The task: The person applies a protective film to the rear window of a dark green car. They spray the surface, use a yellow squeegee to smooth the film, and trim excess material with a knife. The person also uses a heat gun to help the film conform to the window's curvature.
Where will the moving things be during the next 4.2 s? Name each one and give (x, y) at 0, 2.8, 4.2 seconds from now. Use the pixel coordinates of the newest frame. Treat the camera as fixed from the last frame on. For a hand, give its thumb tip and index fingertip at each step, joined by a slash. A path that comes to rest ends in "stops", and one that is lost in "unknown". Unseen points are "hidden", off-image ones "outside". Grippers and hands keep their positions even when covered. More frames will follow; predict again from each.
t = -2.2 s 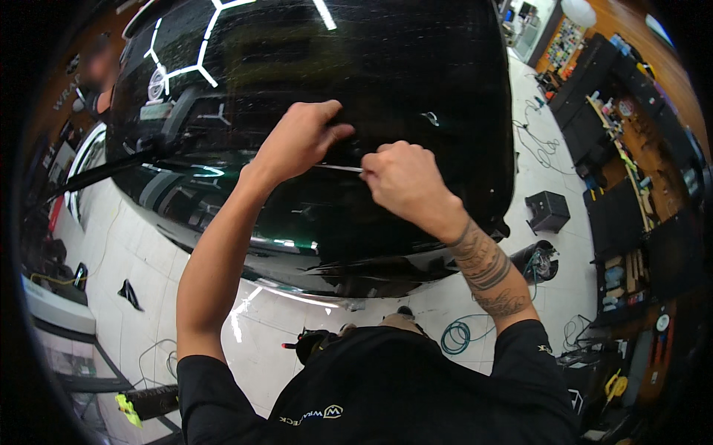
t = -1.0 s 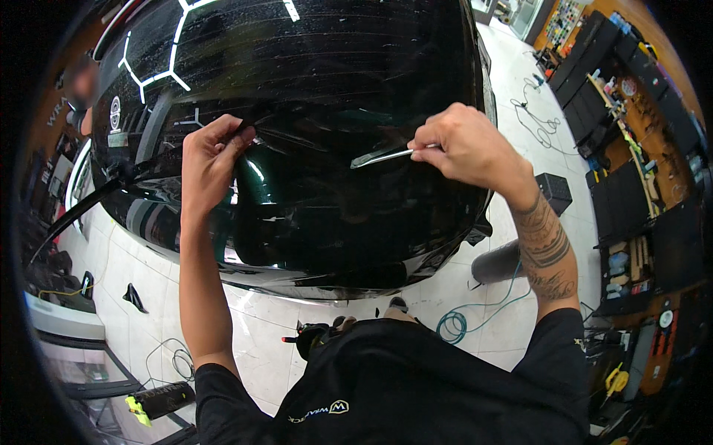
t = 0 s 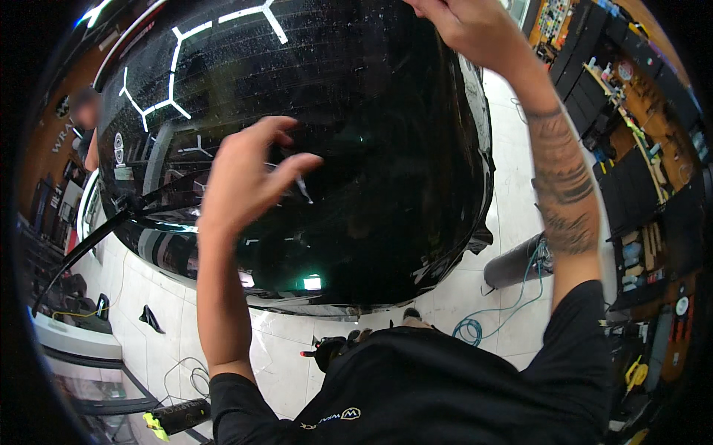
dark glossy film offcut: (362, 106) outside outside
left hand: (316, 160)/(293, 130) (341, 358)/(346, 349) (350, 382)/(353, 384)
right hand: outside (377, 333)/(360, 323) (349, 415)/(340, 387)

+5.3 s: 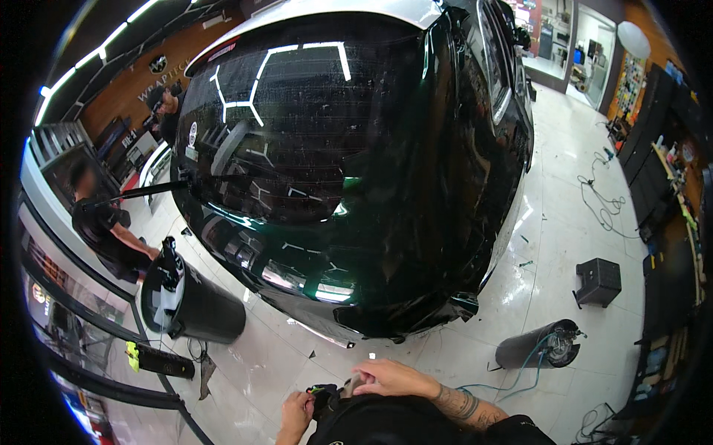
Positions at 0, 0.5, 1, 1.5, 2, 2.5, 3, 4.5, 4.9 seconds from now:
dark gray squeegee card: (354, 384) (403, 297) (414, 269) (406, 270) (368, 257) (392, 268) (354, 254) (325, 246) (316, 245)
left hand: (316, 402)/(315, 397) (355, 305)/(349, 288) (353, 281)/(351, 255) (355, 282)/(353, 256) (353, 289)/(353, 257) (359, 274)/(361, 244) (326, 280)/(323, 249) (317, 270)/(310, 240) (314, 268)/(299, 237)
right hand: (355, 396)/(354, 375) (402, 306)/(391, 289) (418, 274)/(410, 258) (410, 284)/(400, 267) (374, 266)/(368, 244) (400, 275)/(386, 258) (372, 259)/(356, 241) (338, 251)/(324, 240) (327, 248)/(316, 240)

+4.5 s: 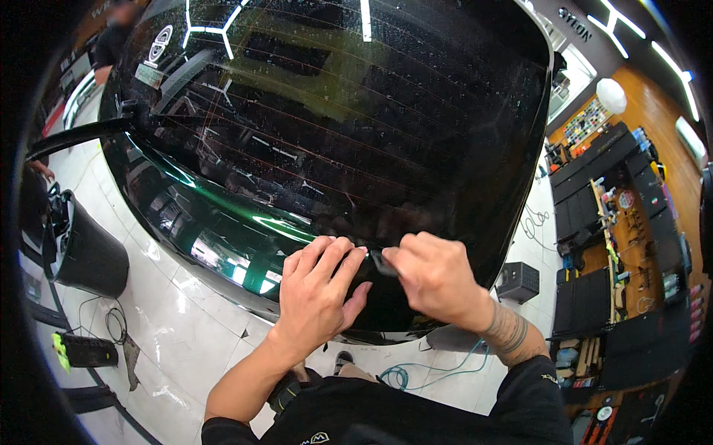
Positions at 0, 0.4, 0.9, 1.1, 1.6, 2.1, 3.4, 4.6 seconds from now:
dark gray squeegee card: (384, 263) (371, 259) (381, 245) (359, 266) (318, 250) (397, 298) (243, 212) (270, 217)
left hand: (359, 288)/(362, 252) (356, 286)/(349, 248) (323, 282)/(308, 240) (324, 282)/(310, 241) (261, 242)/(232, 208) (193, 208)/(184, 195) (182, 218)/(164, 176) (228, 246)/(221, 193)
right hand: (399, 268)/(389, 257) (387, 265)/(377, 255) (380, 262)/(373, 249) (366, 266)/(356, 259) (329, 259)/(318, 248) (399, 298)/(380, 292) (243, 221)/(222, 206) (274, 221)/(262, 208)

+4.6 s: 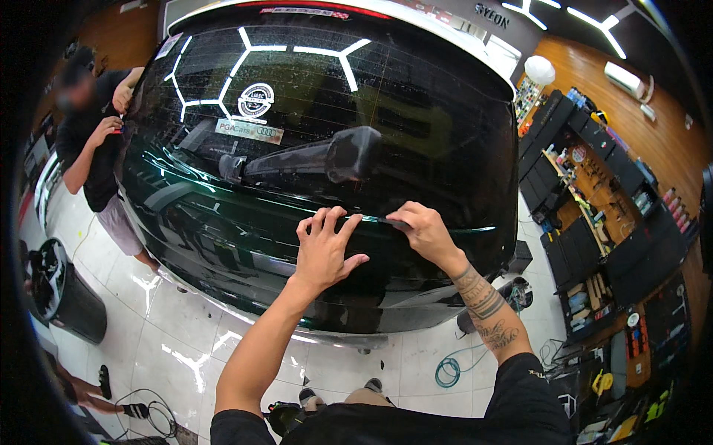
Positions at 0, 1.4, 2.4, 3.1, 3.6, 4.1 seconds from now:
dark gray squeegee card: (399, 225) (310, 207) (250, 184) hidden hidden (377, 208)
left hand: (364, 258)/(358, 218) (306, 237)/(283, 201) (256, 223)/(223, 180) (219, 209)/(206, 183) (228, 215)/(220, 184) (276, 219)/(265, 188)
right hand: (401, 227)/(393, 220) (318, 214)/(316, 213) (253, 188)/(256, 185) (204, 197)/(207, 188) (244, 206)/(249, 202) (379, 211)/(378, 208)

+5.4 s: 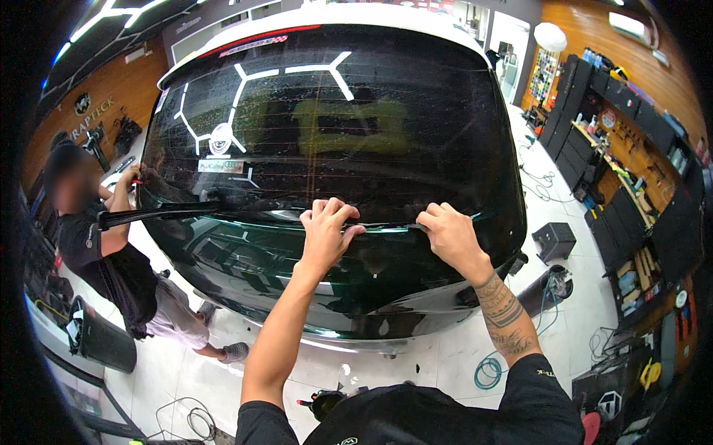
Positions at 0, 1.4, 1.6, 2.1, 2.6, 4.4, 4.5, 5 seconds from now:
dark gray squeegee card: (421, 227) (421, 224) (405, 200) (405, 206) (380, 236) (293, 226) (286, 222) (285, 234)
left hand: (359, 226)/(351, 218) (309, 226)/(311, 224) (314, 225)/(315, 224) (322, 215)/(320, 214) (322, 222)/(322, 217) (278, 232)/(275, 222) (274, 234)/(270, 225) (252, 230)/(248, 218)
right hand: (421, 225)/(419, 223) (428, 227)/(413, 218) (406, 220)/(394, 212) (396, 227)/(397, 222) (390, 242)/(373, 234) (299, 227)/(297, 224) (291, 226)/(290, 223) (251, 231)/(256, 229)

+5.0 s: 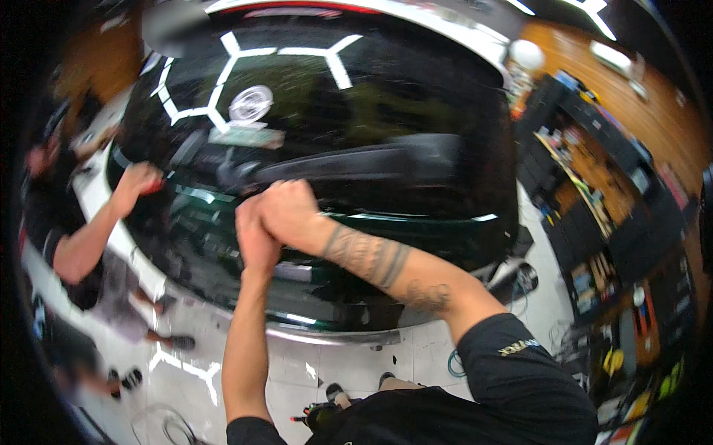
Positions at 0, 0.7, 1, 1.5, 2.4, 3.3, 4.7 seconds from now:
dark gray squeegee card: (319, 218) (318, 237) (408, 257) (465, 300) (475, 205) (490, 220) (471, 185)
left hand: (272, 213)/(269, 199) (318, 230)/(321, 217) (417, 251)/(413, 237) (471, 302)/(464, 282) (488, 227)/(499, 203) (501, 235)/(496, 205) (486, 201)/(484, 183)
right hand: (272, 214)/(276, 212) (464, 220)/(463, 222) (464, 219)/(464, 221) (492, 247)/(489, 240) (491, 190)/(513, 151) (583, 268)/(579, 268) (584, 247)/(581, 243)

